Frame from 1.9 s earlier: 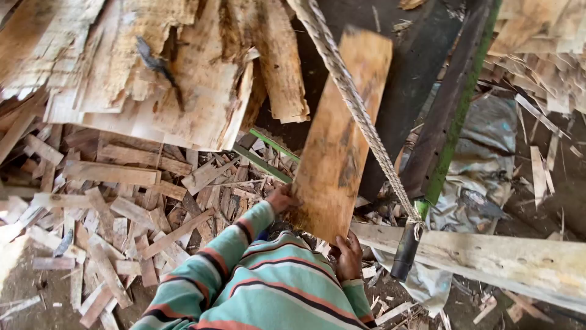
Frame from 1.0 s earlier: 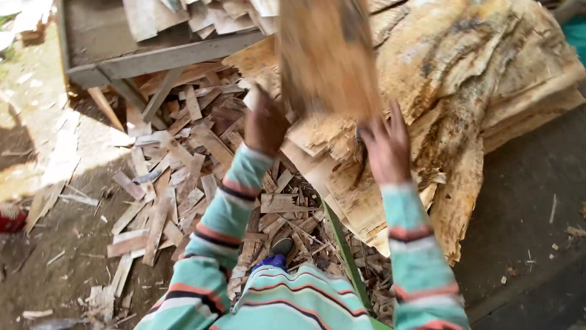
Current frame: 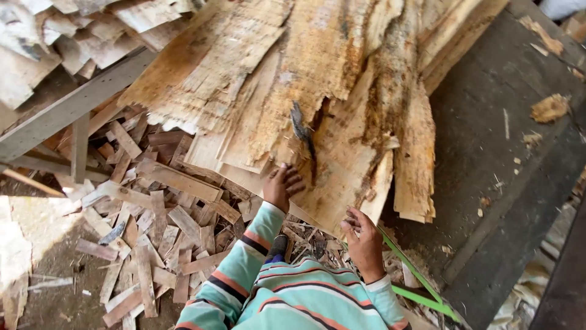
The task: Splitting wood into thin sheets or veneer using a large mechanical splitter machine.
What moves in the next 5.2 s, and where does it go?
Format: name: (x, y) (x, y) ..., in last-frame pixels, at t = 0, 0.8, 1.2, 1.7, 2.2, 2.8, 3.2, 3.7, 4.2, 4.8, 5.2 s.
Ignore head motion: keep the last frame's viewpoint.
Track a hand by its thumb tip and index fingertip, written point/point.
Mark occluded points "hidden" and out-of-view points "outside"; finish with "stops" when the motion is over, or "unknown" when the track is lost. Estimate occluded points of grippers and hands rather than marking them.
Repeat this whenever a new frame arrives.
small dark bark scrap: (303, 135) (324, 136) hidden hidden hidden hidden hidden hidden hidden hidden hidden
narrow veneer strip: (240, 60) (240, 60) (240, 60) (240, 60) (278, 71) (289, 88) (295, 103) (339, 173) (463, 303) (485, 248) (492, 242)
large ragged forked veneer sheet: (313, 60) (313, 60) (313, 60) (330, 48) (363, 65) (324, 89) stops
broad veneer sheet with rows of dents: (176, 62) (176, 62) (176, 62) (176, 62) (227, 94) (236, 129) stops
smooth pale veneer sheet: (252, 119) (252, 119) (252, 119) (252, 119) (308, 144) hidden hidden hidden (280, 147) stops
green cutter blade lever with black handle: (570, 280) (570, 280) (570, 280) (570, 280) (570, 280) (570, 280) (570, 280) (570, 280) (570, 280) (573, 309) (567, 301)
left hand: (283, 164)/(292, 165) (267, 168)/(274, 164) (269, 165)/(277, 164) (247, 170)/(245, 162) (257, 163)/(259, 154) (261, 153)/(248, 141) (282, 175)/(283, 161) (321, 225)/(323, 203) (383, 324)/(386, 311) (416, 276)/(413, 259) (428, 263)/(425, 253)
right hand: (345, 222)/(351, 206) (315, 158)/(323, 146) (455, 166)/(448, 161) (296, 145)/(312, 147) (376, 164)/(374, 159) (302, 170)/(311, 158) (318, 168)/(332, 164) (354, 257)/(369, 239) outside outside outside

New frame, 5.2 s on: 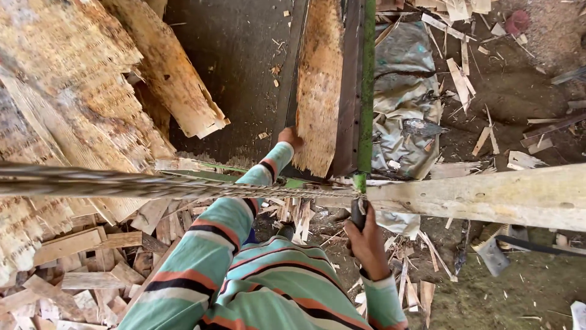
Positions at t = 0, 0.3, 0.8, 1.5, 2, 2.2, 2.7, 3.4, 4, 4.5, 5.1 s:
narrow veneer strip: (320, 84) (319, 87) (309, 80) (316, 68) (315, 96) (310, 104) (321, 89) (322, 85) (307, 95) (296, 93) (227, 123)
green cutter blade lever with black handle: (359, 96) (353, 100) (369, 87) (382, 80) (379, 81) (376, 81) (362, 88) (350, 91) (362, 90) (370, 87) (360, 85)
left hand: (304, 139)/(298, 132) (307, 139)/(299, 130) (299, 146)/(279, 122) (299, 134)/(296, 132) (278, 149)/(279, 152) (281, 154)/(278, 154) (302, 130)/(297, 121) (306, 131)/(300, 123) (300, 126)/(294, 125) (289, 130)/(286, 122) (166, 129)/(173, 116)
right hand: (348, 222)/(365, 200) (337, 217)/(353, 203) (352, 221)/(360, 210) (357, 223)/(369, 213) (358, 225)/(370, 213) (356, 223)/(367, 211) (344, 218)/(356, 205) (323, 217)/(334, 209) (339, 222)/(349, 214) (350, 223)/(358, 214) (349, 217)/(361, 201)

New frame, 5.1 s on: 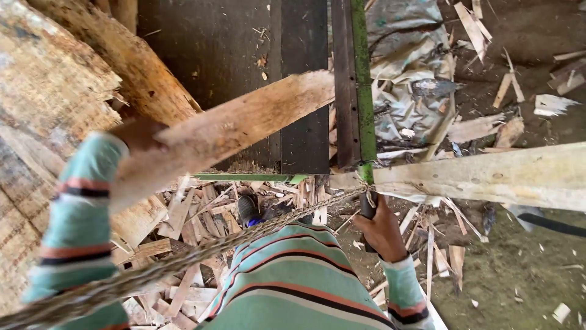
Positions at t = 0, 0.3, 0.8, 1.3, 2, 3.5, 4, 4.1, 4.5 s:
narrow veneer strip: (224, 131) (194, 108) (201, 117) (180, 65) (195, 115) (146, 152) hidden hidden hidden
green cutter blade lever with black handle: (353, 78) (350, 72) (345, 88) (356, 70) (354, 92) hidden (139, 175) stops
left hand: (166, 150)/(170, 135) (160, 97)/(167, 85) (157, 110)/(165, 98) (172, 106)/(177, 92) (262, 126)/(256, 124) (203, 193)/(192, 179) (64, 197)/(14, 194) (87, 197)/(36, 194) (154, 191)/(113, 182)
right hand: (357, 215)/(368, 196) (362, 221)/(374, 202) (342, 220)/(349, 210) (359, 218)/(364, 208) (354, 216)/(367, 205) unknown

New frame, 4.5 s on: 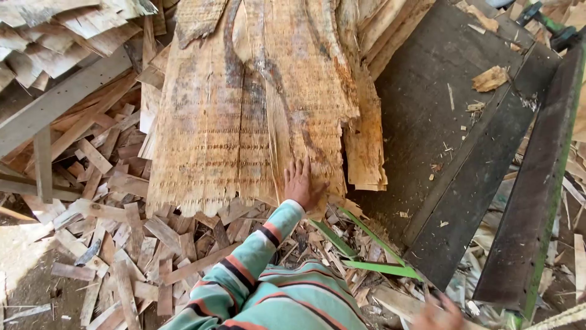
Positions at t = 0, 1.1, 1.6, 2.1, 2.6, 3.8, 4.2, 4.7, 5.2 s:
large ragged forked veneer sheet: (307, 60) (312, 55) (305, 43) (304, 44) (253, 48) (207, 78) (193, 89) (191, 77) (214, 65)
left hand: (328, 182)/(304, 155) (309, 150)/(308, 142) (291, 137)/(296, 131) (276, 149)/(283, 140) (242, 159)/(247, 153) (204, 142)/(206, 144) (178, 170)/(167, 160) (158, 154)/(132, 140) (257, 72)/(245, 60)

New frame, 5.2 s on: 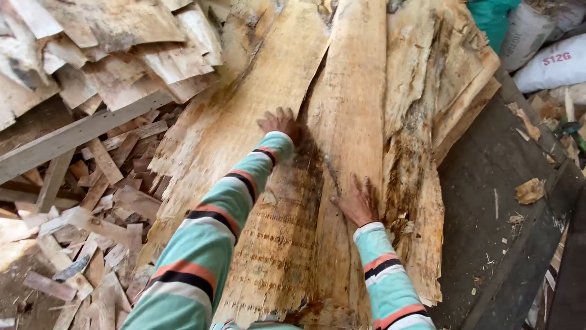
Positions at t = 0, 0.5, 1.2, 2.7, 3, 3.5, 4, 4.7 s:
large ragged forked veneer sheet: (252, 105) (220, 81) (172, 81) (424, 257) (437, 272) (470, 275) (452, 275) (453, 267)
left hand: (298, 125)/(288, 111) (221, 85)/(220, 87) (90, 18)/(103, 25) (282, 297)/(283, 275) (312, 323)/(309, 311) outside outside (412, 317)/(406, 305)
right hand: (334, 196)/(357, 173) (339, 195)/(356, 172) (336, 193)/(357, 168) (329, 309)/(329, 299) outside/(374, 322) outside outside outside

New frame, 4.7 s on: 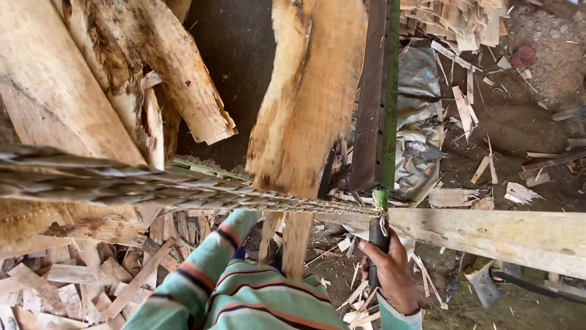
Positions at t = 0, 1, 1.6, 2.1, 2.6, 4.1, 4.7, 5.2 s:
large ragged forked veneer sheet: (307, 96) (316, 94) (324, 59) (311, 85) (307, 91) (319, 95) (322, 85) (329, 77)
green cutter blade lever with black handle: (380, 96) (380, 92) (380, 85) (371, 84) (365, 90) (369, 114) (393, 101) (388, 104)
left hand: (291, 163)/(287, 157) (293, 173)/(288, 170) (304, 116)/(303, 115) (292, 160)/(290, 161) (283, 171)/(278, 174) (305, 148)/(296, 148) (304, 146)/(298, 146) (299, 147)/(294, 146)
right hand: (363, 243)/(370, 231) (371, 239)/(377, 225) (371, 237)/(381, 220) (368, 236)/(375, 221) (341, 238)/(353, 227) (346, 241)/(358, 225) (369, 239)/(377, 231) (353, 248)/(367, 240)

